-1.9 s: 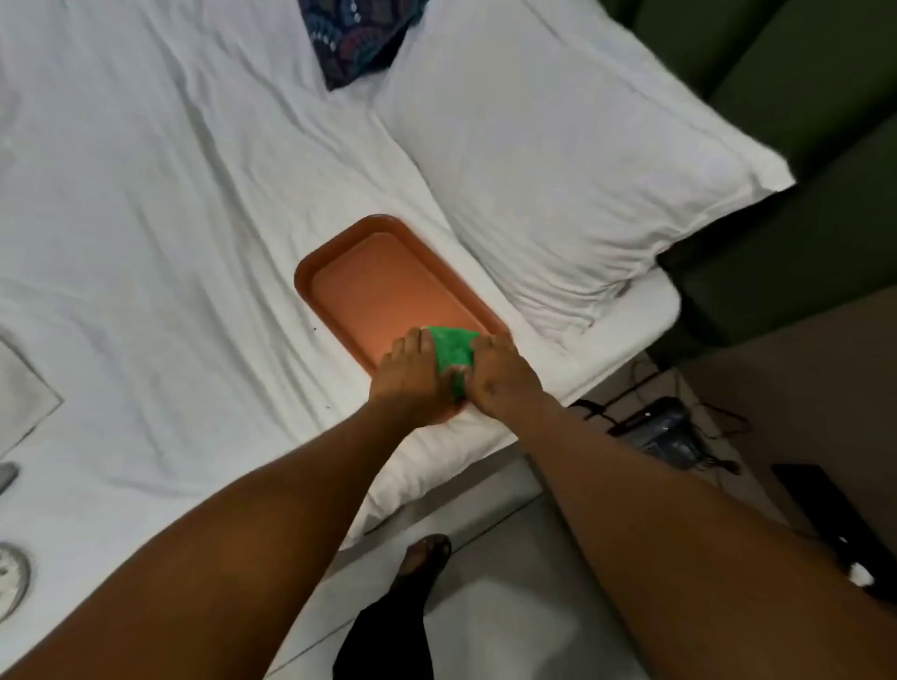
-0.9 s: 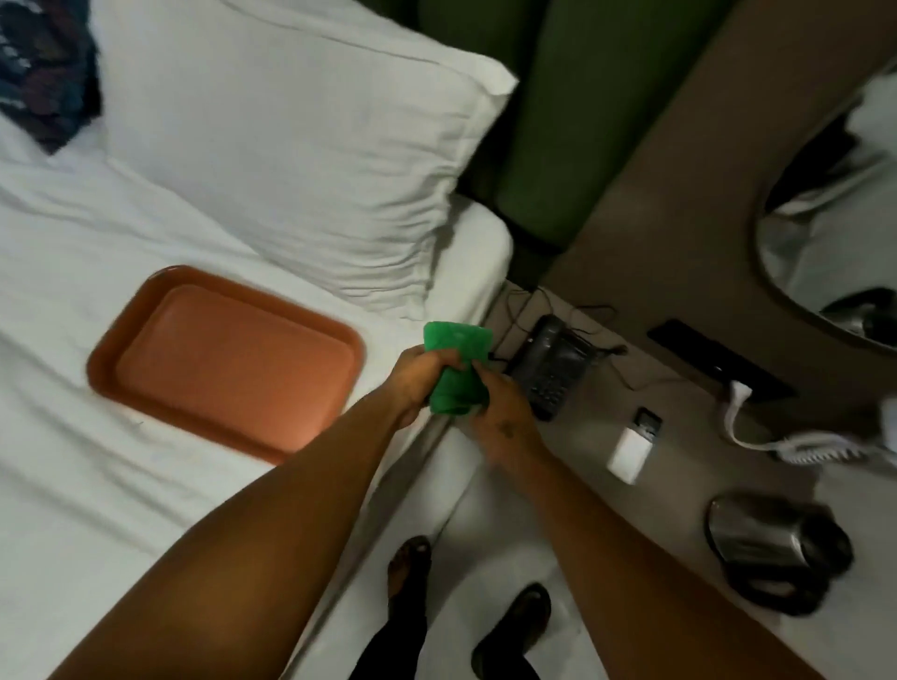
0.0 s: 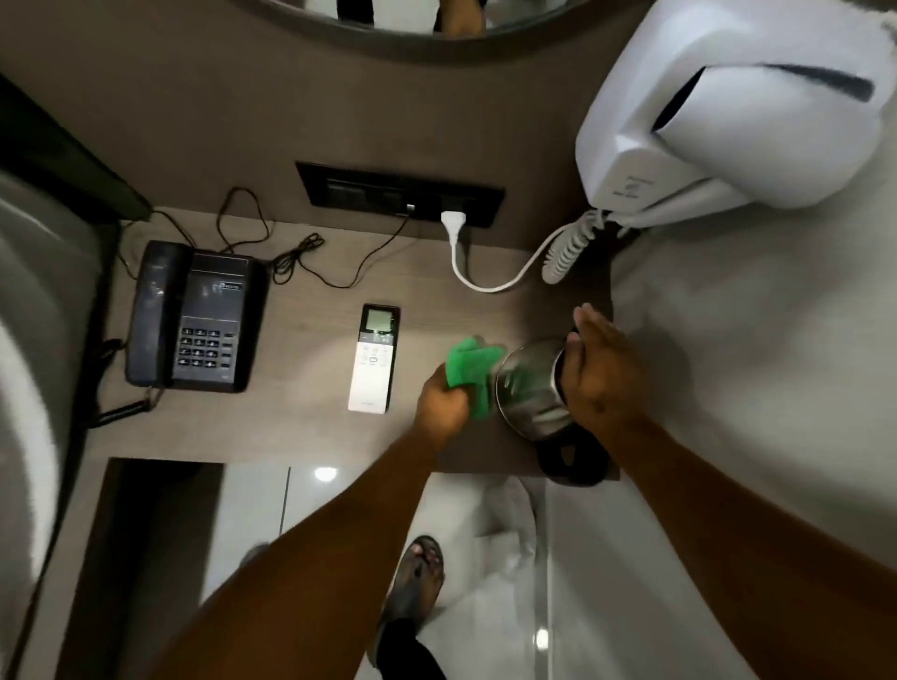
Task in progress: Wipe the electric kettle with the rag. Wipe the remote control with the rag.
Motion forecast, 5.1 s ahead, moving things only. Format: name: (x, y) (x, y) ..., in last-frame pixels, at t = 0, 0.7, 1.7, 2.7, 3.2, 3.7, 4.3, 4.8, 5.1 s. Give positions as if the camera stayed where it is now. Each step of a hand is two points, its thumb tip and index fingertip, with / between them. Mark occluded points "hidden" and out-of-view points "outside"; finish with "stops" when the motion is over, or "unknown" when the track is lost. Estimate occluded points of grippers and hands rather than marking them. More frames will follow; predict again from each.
green cloth rag: (474, 372) (518, 350) (518, 359) (448, 403) (400, 418) (360, 320) (355, 354) (356, 356) (365, 302)
left hand: (475, 391)/(475, 369) (506, 343)/(510, 343) (516, 344)/(517, 339) (434, 399)/(434, 381) (365, 407)/(384, 398) (385, 403)/(354, 380) (374, 414)/(355, 399) (380, 403)/(359, 397) (386, 404)/(352, 390)
right hand: (574, 337)/(580, 315) (580, 337)/(582, 309) (578, 336)/(578, 311) (559, 327)/(589, 282) (393, 401)/(396, 392) (378, 345)/(364, 310) (364, 370)/(360, 353) (367, 384)/(360, 357) (379, 324)/(375, 298)

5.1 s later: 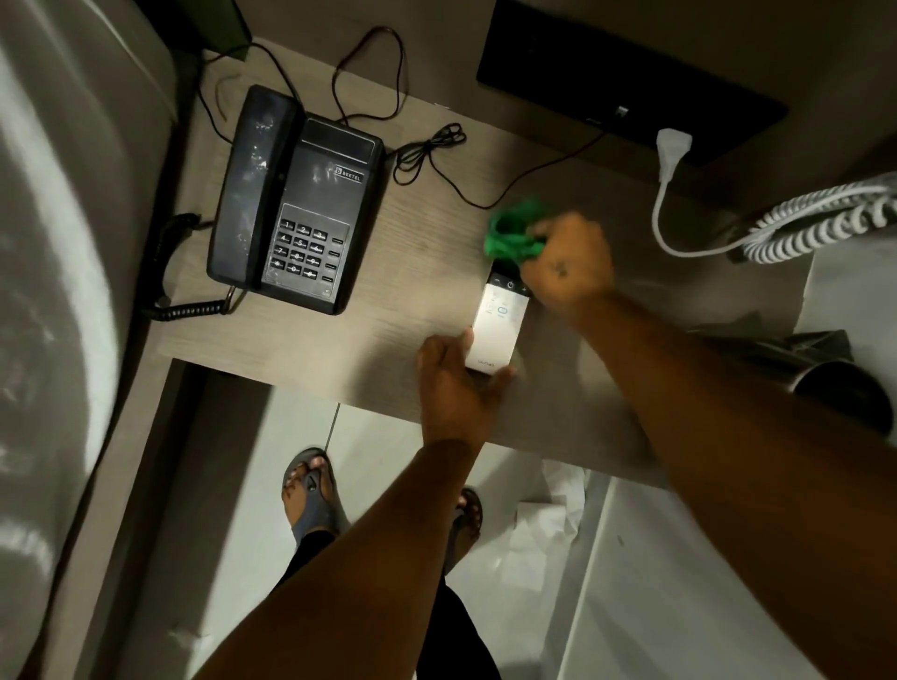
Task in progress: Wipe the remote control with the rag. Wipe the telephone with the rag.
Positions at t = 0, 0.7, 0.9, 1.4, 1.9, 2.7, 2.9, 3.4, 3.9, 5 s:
green cloth rag: (514, 234) (511, 239) (496, 274) (462, 210) (331, 144) (338, 135) (338, 237) (317, 203) (320, 181) (253, 149)
left hand: (512, 368)/(468, 340) (511, 368)/(470, 341) (506, 363)/(475, 342) (397, 347)/(305, 288) (333, 288)/(205, 234) (333, 289)/(210, 237) (332, 291)/(212, 235) (329, 295)/(207, 256) (268, 298)/(209, 259) (220, 258)/(220, 235)
right hand: (528, 267)/(527, 231) (531, 275)/(526, 237) (504, 315)/(501, 272) (474, 240)/(462, 207) (339, 217)/(300, 165) (354, 208)/(308, 153) (342, 284)/(317, 253) (319, 273)/(313, 226) (317, 231)/(312, 181) (301, 187)/(256, 171)

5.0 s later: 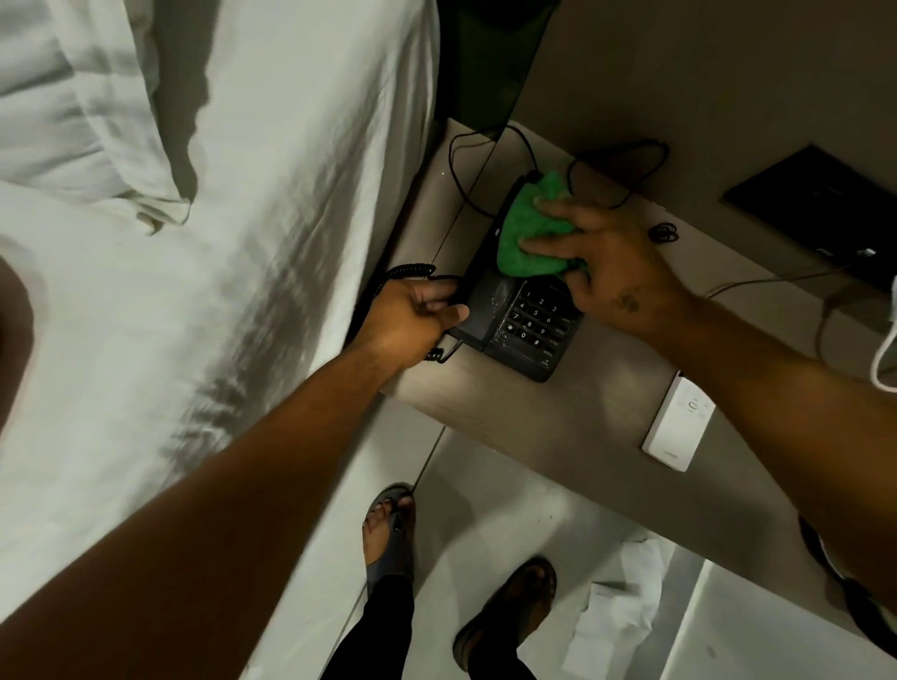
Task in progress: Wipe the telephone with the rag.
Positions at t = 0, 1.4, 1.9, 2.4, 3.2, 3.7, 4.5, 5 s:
green cloth rag: (535, 229) (563, 219) (568, 282) (568, 284) (555, 336) (568, 297) (491, 386) (611, 268)
left hand: (462, 313)/(452, 288) (467, 312)/(457, 292) (475, 302)/(459, 293) (572, 205)/(568, 175) (571, 200)/(574, 166) (565, 200)/(562, 170) stops
right hand: (571, 270)/(529, 246) (577, 256)/(560, 209) (565, 334)/(556, 282) (571, 333)/(559, 286) (550, 400)/(525, 353) (565, 361)/(535, 322) (485, 440)/(460, 401) (592, 315)/(587, 252)

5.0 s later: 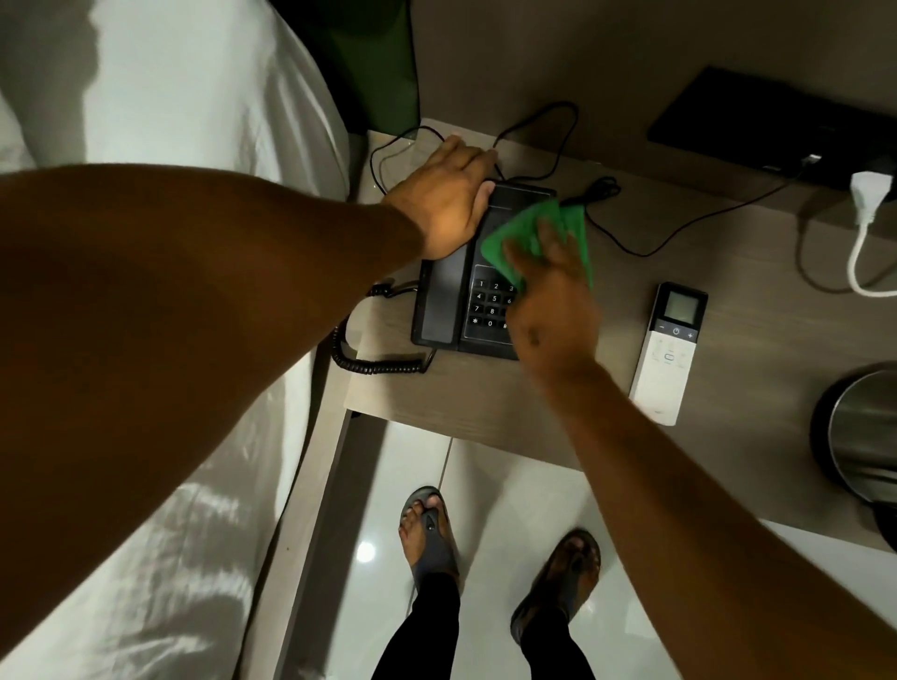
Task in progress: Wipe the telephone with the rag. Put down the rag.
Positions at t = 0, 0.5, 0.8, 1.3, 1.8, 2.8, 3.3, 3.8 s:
green cloth rag: (538, 244) (530, 191) (516, 300) (509, 363) (516, 364) (525, 309) (241, 359) outside
left hand: (483, 188)/(484, 155) (485, 185)/(484, 159) (485, 183)/(486, 155) (485, 183)/(486, 154) (485, 185)/(488, 157) (499, 181)/(483, 136) (140, 359)/(193, 310) outside
right hand: (533, 294)/(510, 234) (539, 242)/(516, 196) (507, 366)/(482, 322) (492, 414)/(470, 359) (484, 412)/(474, 354) (539, 320)/(542, 279) (145, 252)/(145, 295) outside

